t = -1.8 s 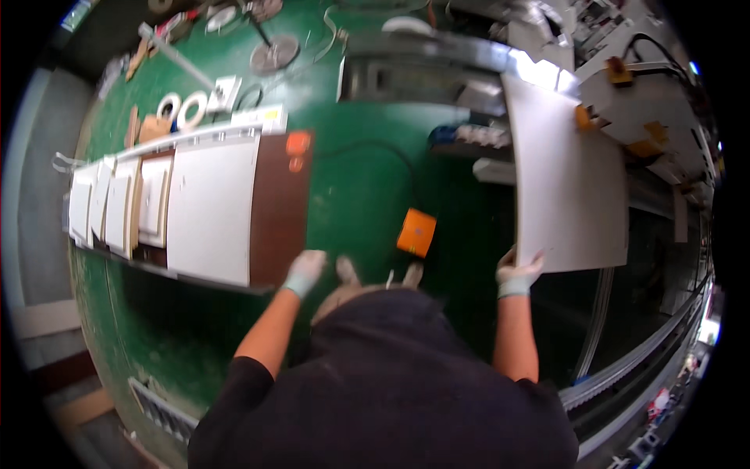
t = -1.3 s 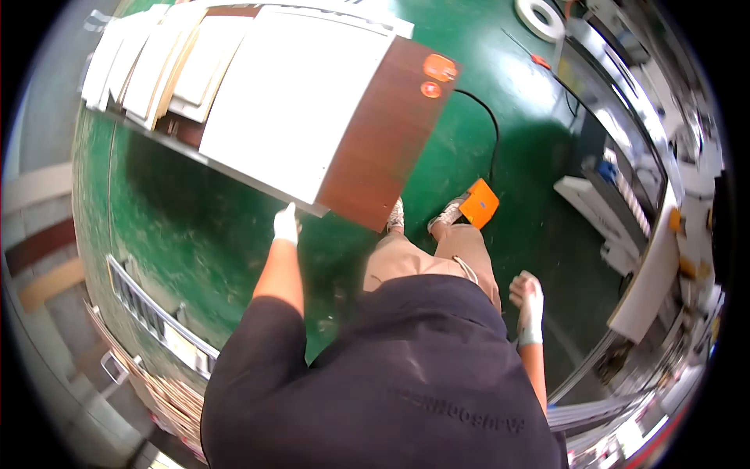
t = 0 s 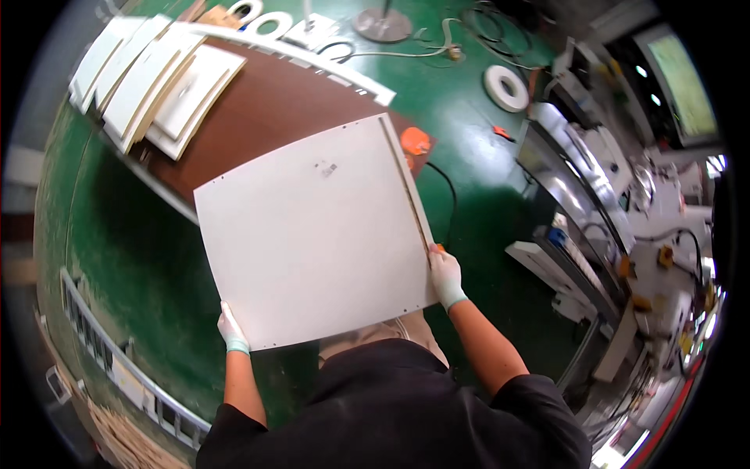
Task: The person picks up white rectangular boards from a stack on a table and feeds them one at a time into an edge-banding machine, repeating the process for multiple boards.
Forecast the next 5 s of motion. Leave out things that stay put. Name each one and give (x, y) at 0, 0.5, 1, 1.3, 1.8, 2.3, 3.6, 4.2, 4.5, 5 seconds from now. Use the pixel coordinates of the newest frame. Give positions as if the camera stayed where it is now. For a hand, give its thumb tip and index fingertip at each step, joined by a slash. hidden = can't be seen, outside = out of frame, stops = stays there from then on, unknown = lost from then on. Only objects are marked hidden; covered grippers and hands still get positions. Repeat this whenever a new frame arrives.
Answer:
large white grooved board: (314, 234) (488, 224) (542, 253) (565, 262) (590, 288) (601, 300) hidden hidden hidden hidden
stack of white boards: (176, 91) (176, 91) (176, 91) (176, 91) (176, 91) (176, 91) (176, 91) (173, 87) (231, 73) (166, 92)
white rectangular board: (145, 82) (145, 82) (145, 82) (145, 82) (145, 82) (145, 82) (145, 82) (146, 85) (198, 65) (150, 87)
left hand: (223, 301)/(239, 299) (366, 199)/(362, 208) (449, 221)/(446, 227) (449, 232)/(437, 234) (398, 254)/(375, 223) (369, 257)/(349, 242) (93, 158)/(106, 152) (118, 115)/(128, 111) (108, 118)/(114, 116) (114, 128)/(120, 128)
right hand: (434, 250)/(431, 263) (538, 316)/(526, 316) (496, 310)/(483, 299) (512, 309)/(501, 296) (558, 348)/(555, 335) (539, 305)/(529, 306) (241, 138)/(242, 139) (239, 78)/(240, 90) (240, 65)/(239, 78) (235, 73)/(241, 82)

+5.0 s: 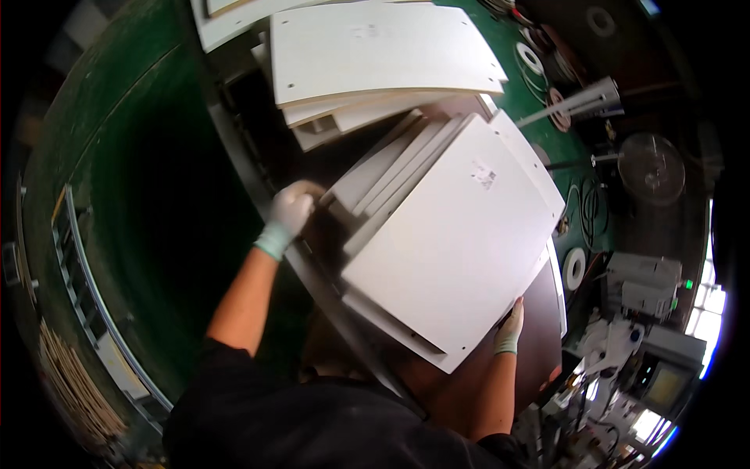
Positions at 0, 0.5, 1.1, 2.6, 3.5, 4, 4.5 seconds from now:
stack of white boards: (445, 234) (470, 288) (505, 385) (537, 407) stops
white rectangular board: (457, 240) (471, 283) (515, 397) (532, 460) (573, 449) (566, 451) outside
white notched board: hidden hidden hidden (543, 404) (543, 404) (537, 420) (518, 441)
left hand: (315, 192)/(319, 189) (417, 198)/(419, 205) (480, 349)/(469, 337) (510, 467)/(515, 451) (473, 435)/(464, 428) (476, 439)/(468, 427) (461, 451)/(459, 441)
right hand: (523, 297)/(512, 292) (512, 311)/(506, 314) (528, 390)/(524, 388) (524, 455)/(519, 449) (545, 442)/(547, 434) (557, 450)/(556, 446) (549, 414)/(548, 406)

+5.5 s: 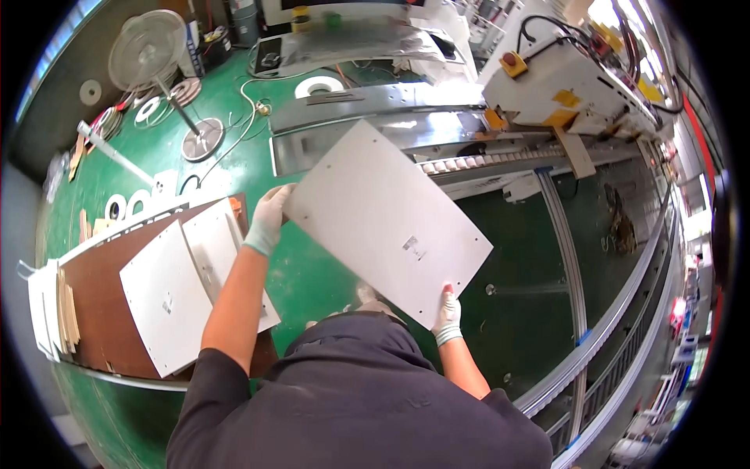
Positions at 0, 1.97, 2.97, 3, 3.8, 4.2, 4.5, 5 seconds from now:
white notched board: (387, 223) (585, 157) (585, 157) (585, 157) (585, 157) (585, 157) (585, 157) hidden
white notched board with holes: (166, 299) (166, 318) (342, 207) (357, 201) (458, 148) (496, 153) (513, 151) (605, 143)
left hand: (283, 189)/(293, 188) (219, 353)/(220, 349) (288, 247)/(276, 230) (299, 244)/(293, 229) (276, 354)/(273, 355) (226, 387)/(236, 384) (198, 354)/(204, 353) (228, 327)/(231, 331)
right hand: (446, 283)/(436, 278) (422, 224)/(404, 229) (427, 231)/(419, 230) (438, 232)/(429, 230) (459, 202)/(443, 196) (514, 196)/(502, 188) (535, 189)/(526, 184) (338, 253)/(338, 261)

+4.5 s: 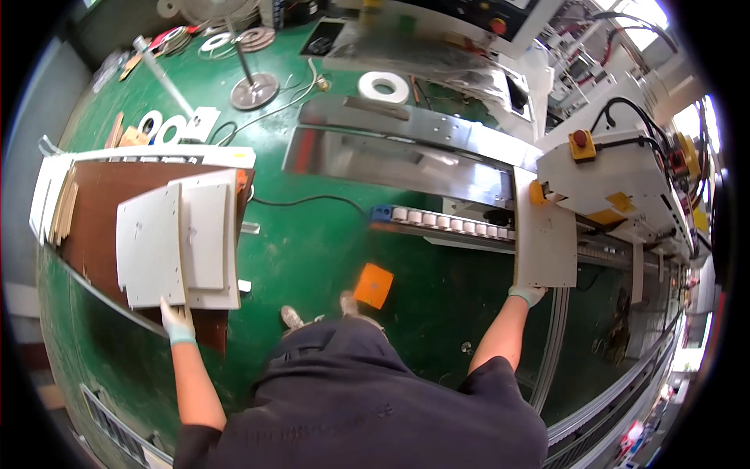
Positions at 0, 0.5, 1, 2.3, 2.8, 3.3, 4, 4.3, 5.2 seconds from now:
white notched board with holes: (545, 234) (639, 272) (639, 272) (639, 272) (639, 272) (639, 272) (639, 272) hidden hidden
white notched board with holes: (150, 246) (147, 258) (147, 263) (435, 260) (485, 232) (518, 218) (469, 208) (505, 195) (545, 247)
left hand: (160, 297)/(168, 296) (194, 286)/(197, 290) (199, 301)/(204, 301) (284, 277)/(289, 265) (248, 326)/(244, 321) (170, 327)/(177, 326) (156, 301)/(168, 303) (161, 290)/(169, 293) (181, 290)/(188, 289)
right hand: (549, 282)/(543, 272) (321, 265)/(318, 272) (206, 223)/(209, 208) (430, 298)/(427, 294) (432, 247)/(424, 245) (488, 258)/(480, 244) (431, 250)/(423, 244) (472, 260)/(461, 241) (537, 268)/(530, 260)

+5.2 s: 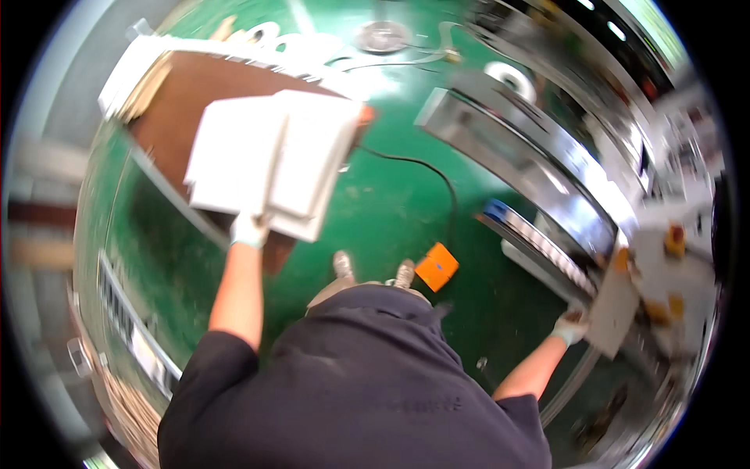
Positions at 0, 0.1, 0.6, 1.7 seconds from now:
white notched board with holes: (613, 305) (592, 338) stops
white notched board with holes: (238, 152) (228, 158) (239, 220) (544, 261)
left hand: (242, 209)/(250, 210) (251, 209)/(259, 210) (247, 282)/(260, 276) (310, 171)/(316, 167)
right hand: (584, 314)/(580, 304) (559, 291)/(554, 285) (305, 201)/(313, 178) (516, 300)/(515, 290)

